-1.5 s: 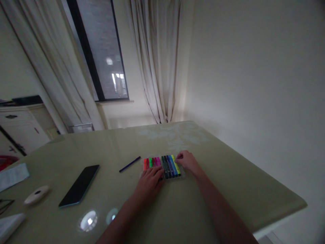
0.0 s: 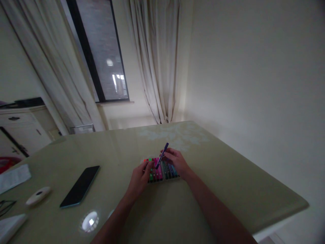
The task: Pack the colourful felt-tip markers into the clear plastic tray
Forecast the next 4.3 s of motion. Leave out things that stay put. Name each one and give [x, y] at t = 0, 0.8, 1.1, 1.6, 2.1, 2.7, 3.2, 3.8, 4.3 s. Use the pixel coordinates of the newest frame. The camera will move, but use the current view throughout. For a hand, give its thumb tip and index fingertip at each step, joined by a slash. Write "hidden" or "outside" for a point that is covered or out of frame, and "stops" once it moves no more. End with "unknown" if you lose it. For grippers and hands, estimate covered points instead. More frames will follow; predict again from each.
clear plastic marker case: [161, 170] [162, 169] [161, 167] [153, 162] [153, 161] [155, 162] [153, 163] [163, 166] [196, 152]
dark purple marker: [162, 156] [179, 165] [177, 163] hidden hidden hidden hidden hidden hidden
left hand: [152, 163]/[155, 165] [146, 168]/[142, 164] [144, 160]/[145, 159] [155, 166]/[154, 158] [155, 168]/[156, 160] [156, 168]/[158, 159] [156, 168]/[156, 159] [148, 163]/[148, 157] [149, 162]/[147, 157]
right hand: [164, 153]/[161, 152] [178, 162]/[179, 162] [174, 155]/[176, 160] [158, 160]/[155, 158] [156, 167]/[147, 163] [164, 160]/[159, 152] [165, 158]/[160, 152] [149, 173]/[154, 159] [186, 154]/[185, 146]

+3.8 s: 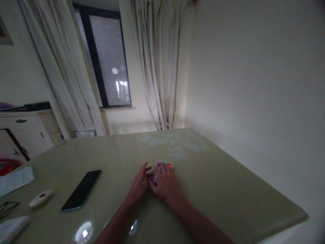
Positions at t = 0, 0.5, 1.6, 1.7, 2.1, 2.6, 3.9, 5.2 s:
clear plastic marker case: [163, 172] [195, 159] [195, 159] [195, 159] [195, 159] [191, 160] [156, 173] [162, 174]
left hand: [148, 168]/[148, 163] [149, 168]/[148, 163] [151, 169]/[144, 177] [152, 169]/[143, 178] [153, 169]/[144, 179] [153, 172]/[149, 179] [154, 176]/[158, 169] [145, 166]/[145, 168]
right hand: [148, 179]/[154, 165] [186, 161]/[184, 153] unknown

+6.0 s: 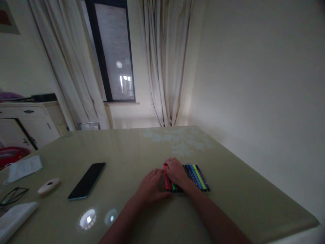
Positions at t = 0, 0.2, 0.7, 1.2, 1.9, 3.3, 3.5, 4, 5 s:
bright green marker: [174, 186] [174, 185] [178, 183] hidden hidden [136, 171] stops
red marker: [170, 183] [170, 183] [173, 180] [156, 171] [135, 160] [135, 164] stops
orange marker: [167, 180] [167, 180] [171, 179] [164, 172] hidden [140, 171] stops
pink marker: [163, 170] [163, 170] [163, 170] [163, 170] [163, 170] hidden [150, 161] [148, 169] [148, 169]
magenta marker: hidden hidden hidden hidden [180, 180] hidden [151, 162] [142, 173] [142, 173]
brown marker: hidden hidden hidden hidden [176, 180] hidden [153, 160] [139, 172] [139, 172]
left hand: [170, 195]/[167, 173] [170, 195]/[166, 171] [170, 194]/[165, 170] [162, 177]/[164, 162] [152, 170]/[148, 164] [161, 177]/[166, 162] [143, 171]/[149, 158] [165, 186]/[163, 169] [171, 195]/[169, 177]
right hand: [167, 165]/[164, 167] [166, 163]/[165, 166] [171, 152]/[175, 163] [165, 156]/[163, 164] [170, 159]/[173, 166] [166, 156]/[165, 165] [176, 149]/[171, 154] [178, 155]/[178, 164] [176, 153]/[184, 162]

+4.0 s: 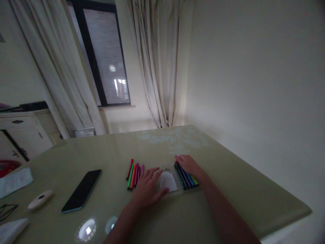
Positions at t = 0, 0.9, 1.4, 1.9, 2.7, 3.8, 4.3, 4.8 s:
yellow marker: [193, 179] [193, 179] [193, 179] [193, 179] [193, 179] [172, 178] [150, 173] [134, 170]
dark purple marker: [197, 176] [197, 176] [197, 176] [197, 176] [197, 176] [174, 182] hidden hidden
bright green marker: [131, 177] [131, 177] [131, 177] [131, 177] [131, 177] [131, 177] [131, 177] [114, 181]
dark green marker: [180, 177] [182, 178] [168, 173] hidden hidden hidden [132, 179] [132, 179]
black marker: [183, 177] [186, 179] [168, 176] [157, 174] [135, 169] stops
dark blue marker: [186, 178] [188, 180] [171, 177] [140, 165] [124, 172] stops
light blue marker: [190, 178] [190, 178] [190, 178] [190, 178] [186, 177] [170, 174] [165, 167] [133, 167]
left hand: [163, 188]/[161, 171] [170, 197]/[168, 179] [170, 188]/[164, 166] [143, 169]/[141, 159] [167, 189]/[165, 179] [142, 173]/[141, 165] [160, 178]/[162, 166] [139, 170]/[131, 171]
right hand: [175, 156]/[175, 165] [173, 154]/[181, 162] [174, 150]/[175, 161] [183, 145]/[178, 153] [174, 156]/[179, 162] [174, 149]/[175, 161] [170, 152]/[167, 161] [173, 166]/[171, 160]

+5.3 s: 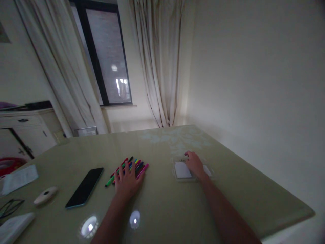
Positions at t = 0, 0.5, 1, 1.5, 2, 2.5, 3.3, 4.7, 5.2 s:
bright green marker: [114, 178] [118, 170] stops
pink marker: [143, 171] [144, 171] [149, 169] [154, 170] [152, 181] [152, 185] stops
brown marker: hidden hidden hidden hidden hidden hidden [138, 170] [149, 179] [149, 179]
dark green marker: [133, 177] [133, 177] [133, 177] [133, 177] [133, 177] hidden hidden [153, 171] [153, 170]
left hand: [143, 171]/[133, 163] [142, 171]/[142, 169] [149, 169]/[149, 172] [156, 170]/[157, 172] [156, 178]/[156, 181] [140, 172]/[140, 171] [144, 168]/[145, 170] [156, 172]/[157, 171] [155, 172]/[157, 171]
right hand: [190, 160]/[185, 155] [184, 155]/[181, 152] [170, 166]/[165, 160] [158, 168]/[155, 169] [168, 161]/[166, 162] [169, 163]/[168, 166] [173, 157]/[169, 157] [161, 169]/[159, 170] [162, 167]/[160, 169]

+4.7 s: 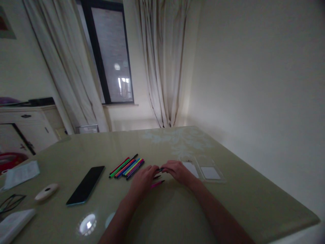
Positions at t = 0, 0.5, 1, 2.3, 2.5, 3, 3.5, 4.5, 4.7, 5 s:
yellow marker: [133, 167] [133, 167] [133, 167] [133, 167] [133, 167] [133, 167] [133, 167] [136, 166] [137, 168] [153, 169]
dark purple marker: [136, 170] [136, 170] hidden [135, 167] [143, 172] [148, 177] stops
magenta marker: [135, 168] [135, 168] hidden hidden hidden [140, 164] [153, 168] [143, 175] [143, 175] hidden
dark green marker: [155, 171] [155, 170] [148, 173] [149, 180] stops
left hand: [157, 173]/[158, 172] [156, 172]/[159, 171] [150, 172]/[150, 173] [139, 165]/[141, 163] [143, 170]/[145, 169] [137, 167]/[137, 167] [151, 169]/[155, 168] [133, 167]/[132, 167] [134, 168]/[135, 170] [150, 170]/[152, 169]
right hand: [162, 169]/[160, 171] [164, 167]/[162, 169] [174, 157]/[172, 160] [177, 155]/[173, 154] [177, 157]/[175, 157] [174, 162]/[171, 163] [158, 170]/[155, 169] [175, 161]/[174, 164] [171, 161]/[169, 160] [159, 170]/[158, 169]

